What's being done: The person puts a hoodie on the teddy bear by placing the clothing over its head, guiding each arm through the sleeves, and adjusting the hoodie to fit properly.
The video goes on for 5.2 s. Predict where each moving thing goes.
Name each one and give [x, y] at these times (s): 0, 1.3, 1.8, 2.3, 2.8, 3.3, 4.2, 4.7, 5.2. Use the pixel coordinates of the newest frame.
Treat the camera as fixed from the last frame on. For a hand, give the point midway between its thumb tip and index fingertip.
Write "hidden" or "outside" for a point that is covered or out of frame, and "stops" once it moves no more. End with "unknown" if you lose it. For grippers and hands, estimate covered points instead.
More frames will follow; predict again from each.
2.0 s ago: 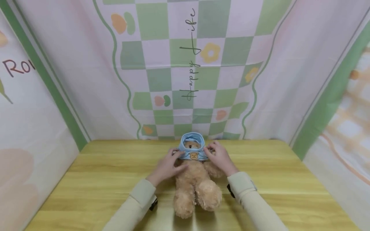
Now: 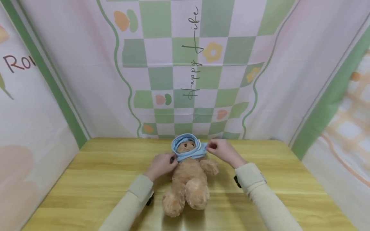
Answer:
left hand: [184, 160] [188, 146] [187, 145] [188, 143] [187, 143] [186, 144] [191, 143] [189, 163] [192, 163]
right hand: [213, 150] [206, 152] [208, 153] [209, 147] [209, 150] [211, 163] [206, 155] [206, 156] [210, 160]

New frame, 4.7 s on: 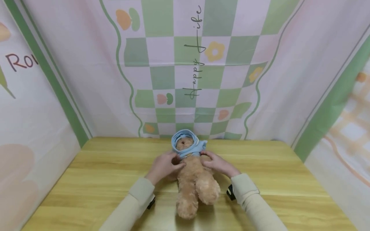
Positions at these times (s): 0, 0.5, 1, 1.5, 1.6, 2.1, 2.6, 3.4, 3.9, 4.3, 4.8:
brown teddy bear: [192, 171] [195, 171] [193, 170] [193, 169] [194, 169] [194, 170] [195, 171] [194, 172] [202, 169] [211, 169] [208, 171]
small light blue hoodie: [189, 147] [191, 148] [190, 149] [191, 149] [192, 149] [191, 148] [192, 147] [191, 143] [194, 139] [199, 137] [198, 138]
left hand: [190, 163] [193, 163] [193, 169] [191, 164] [192, 165] [194, 164] [199, 162] [199, 163] [203, 160] [209, 160] [196, 154]
right hand: [208, 156] [211, 161] [209, 165] [210, 166] [210, 165] [215, 165] [215, 163] [215, 155] [219, 150] [221, 146] [217, 150]

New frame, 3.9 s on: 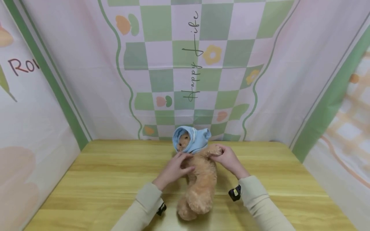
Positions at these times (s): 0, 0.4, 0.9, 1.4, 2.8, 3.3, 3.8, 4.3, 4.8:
brown teddy bear: [201, 171] [210, 170] [207, 172] [201, 172] [191, 168] [190, 172] [195, 178] stops
small light blue hoodie: [193, 141] [197, 138] [197, 139] [193, 138] [179, 143] [177, 142] [179, 148] [178, 148] [186, 145]
left hand: [202, 162] [208, 161] [195, 155] [194, 144] [189, 156] [197, 151] [199, 164] [196, 162] [194, 151]
right hand: [217, 151] [219, 148] [216, 151] [212, 155] [206, 162] [202, 160] [210, 146] [207, 147] [204, 152]

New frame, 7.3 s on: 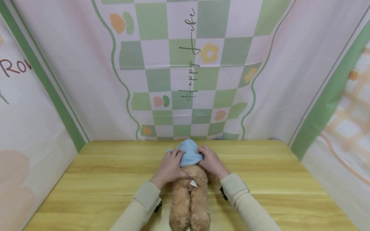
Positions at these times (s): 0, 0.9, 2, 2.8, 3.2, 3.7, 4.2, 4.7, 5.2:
small light blue hoodie: [189, 153] [190, 154] [191, 155] [191, 156] [191, 156] [191, 157] [191, 159] [192, 159] [195, 159]
left hand: [196, 164] [196, 165] [193, 156] [193, 152] [192, 154] [191, 155] [191, 155] [194, 156] [195, 157]
right hand: [206, 158] [204, 158] [207, 160] [207, 156] [206, 158] [206, 156] [203, 158] [204, 149] [205, 149]

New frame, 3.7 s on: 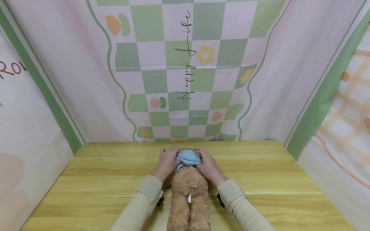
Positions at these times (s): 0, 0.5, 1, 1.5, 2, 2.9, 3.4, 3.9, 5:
brown teddy bear: [190, 184] [190, 184] [190, 184] [193, 186] [192, 180] [191, 177] [190, 176] [191, 176] [188, 174]
small light blue hoodie: [188, 158] [188, 161] [189, 160] [192, 161] [196, 160] [193, 156] [190, 155] stops
left hand: [188, 157] [188, 156] [191, 157] [192, 158] [195, 159] [196, 166] [195, 167] [196, 168] [190, 166]
right hand: [203, 157] [200, 159] [201, 150] [202, 150] [207, 146] [213, 164] [209, 163] [210, 163] [204, 166]

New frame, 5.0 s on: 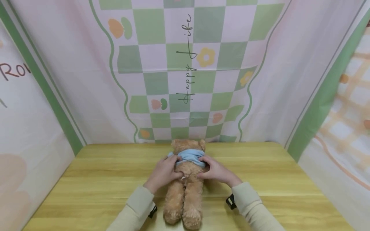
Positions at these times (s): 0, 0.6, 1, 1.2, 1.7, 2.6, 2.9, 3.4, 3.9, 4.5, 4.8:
left hand: [191, 167] [188, 168] [189, 165] [189, 164] [182, 163] [182, 163] [180, 163] [183, 165] [182, 167] [192, 166] [189, 166]
right hand: [204, 167] [208, 162] [210, 160] [208, 161] [206, 167] [204, 169] [206, 167] [205, 174] [207, 175] [209, 162] [208, 161]

